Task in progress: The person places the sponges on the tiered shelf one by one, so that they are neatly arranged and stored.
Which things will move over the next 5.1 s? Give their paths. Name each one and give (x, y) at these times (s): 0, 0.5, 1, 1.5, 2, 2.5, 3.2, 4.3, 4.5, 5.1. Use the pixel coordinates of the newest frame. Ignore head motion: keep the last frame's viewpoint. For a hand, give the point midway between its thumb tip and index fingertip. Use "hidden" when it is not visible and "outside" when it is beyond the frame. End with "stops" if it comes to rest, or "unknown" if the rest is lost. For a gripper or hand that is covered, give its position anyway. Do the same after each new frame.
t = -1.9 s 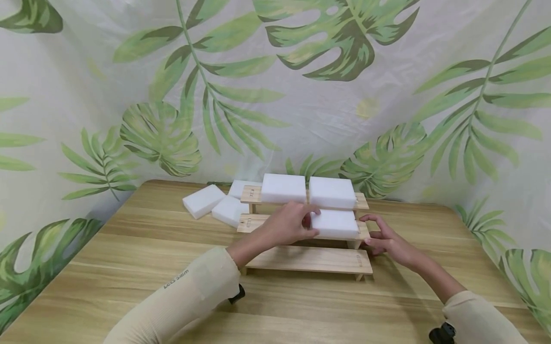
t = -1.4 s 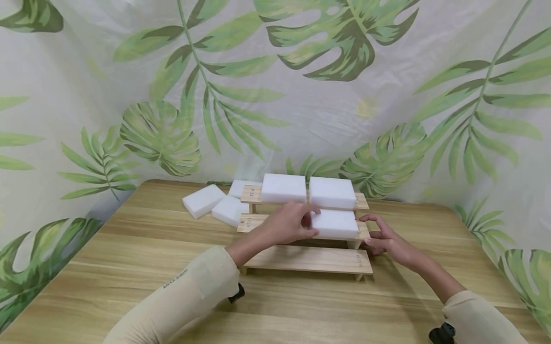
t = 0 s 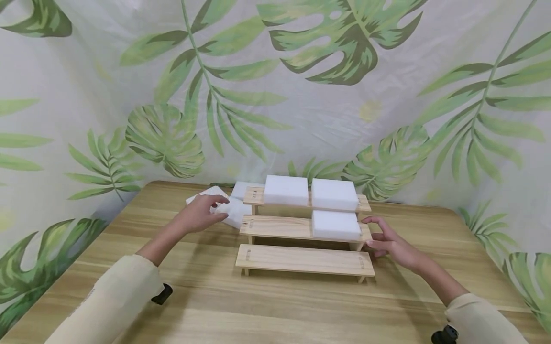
white rectangular sponge: (233, 212) (232, 214) (224, 228) (224, 230) (223, 232) (214, 225) (215, 216) (223, 220) (229, 221) (250, 226)
left hand: (219, 208) (217, 217) (212, 219) (207, 229) (203, 233) (195, 227) (194, 220) (202, 221) (207, 222) (228, 226)

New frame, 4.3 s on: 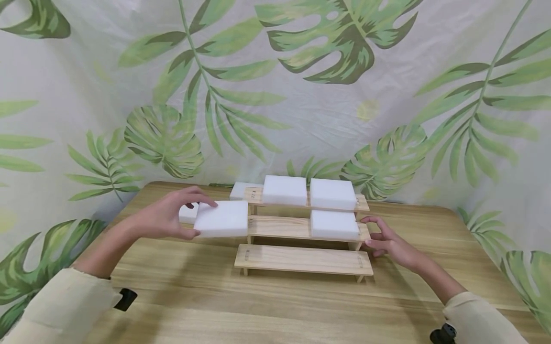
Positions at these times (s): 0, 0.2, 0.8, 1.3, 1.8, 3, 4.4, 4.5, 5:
white rectangular sponge: (221, 219) (227, 220) (248, 225) (261, 227) (273, 228) (280, 227) (283, 222) stops
left hand: (201, 220) (206, 221) (226, 225) (239, 227) (250, 227) (256, 228) (258, 222) stops

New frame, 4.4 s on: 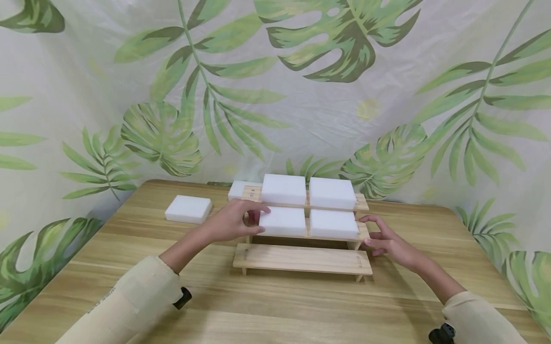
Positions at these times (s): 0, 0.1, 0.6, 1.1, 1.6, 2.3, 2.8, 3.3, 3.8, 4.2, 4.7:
white rectangular sponge: (189, 209) (189, 209) (189, 209) (189, 209) (189, 209) (189, 209) (191, 210) (196, 221) (197, 221) (199, 219) (202, 218)
left hand: (257, 221) (257, 221) (258, 221) (256, 220) (242, 215) (193, 208) (179, 214) (180, 217) (177, 227) (180, 224) (182, 222)

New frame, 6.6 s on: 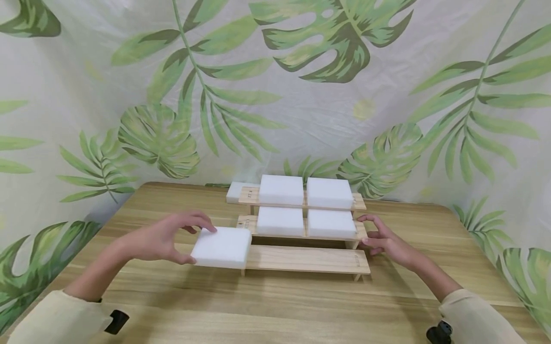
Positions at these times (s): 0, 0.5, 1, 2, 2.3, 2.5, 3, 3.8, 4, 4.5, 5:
white rectangular sponge: (221, 247) (245, 258) (267, 261) (304, 265) (312, 263) (318, 264) (328, 262) (329, 262) (329, 262) (331, 259) (332, 257)
left hand: (199, 247) (221, 258) (242, 260) (277, 265) (284, 264) (288, 264) (299, 264) (300, 266) (299, 266) (302, 262) (304, 258)

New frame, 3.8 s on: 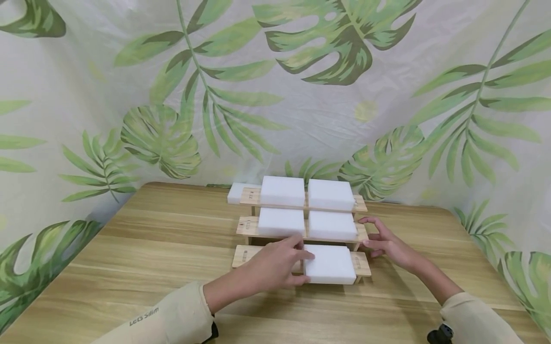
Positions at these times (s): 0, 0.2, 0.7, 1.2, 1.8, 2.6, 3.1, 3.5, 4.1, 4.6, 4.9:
left hand: (301, 268) (300, 267) (303, 263) (305, 260) (307, 257) (306, 257) (279, 235) (241, 210) (229, 202) stops

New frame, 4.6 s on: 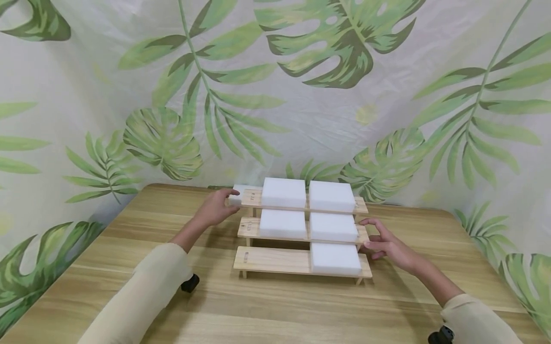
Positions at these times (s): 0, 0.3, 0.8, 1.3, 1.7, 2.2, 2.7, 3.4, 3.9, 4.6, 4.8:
white rectangular sponge: (242, 193) (242, 195) (239, 203) (232, 212) (222, 224) (221, 223) (216, 222) (207, 219) (214, 225) (231, 240) (241, 246)
left hand: (230, 200) (232, 200) (224, 203) (214, 213) (207, 216) (207, 229) (198, 226) (187, 224) (192, 229) (210, 242) (218, 247)

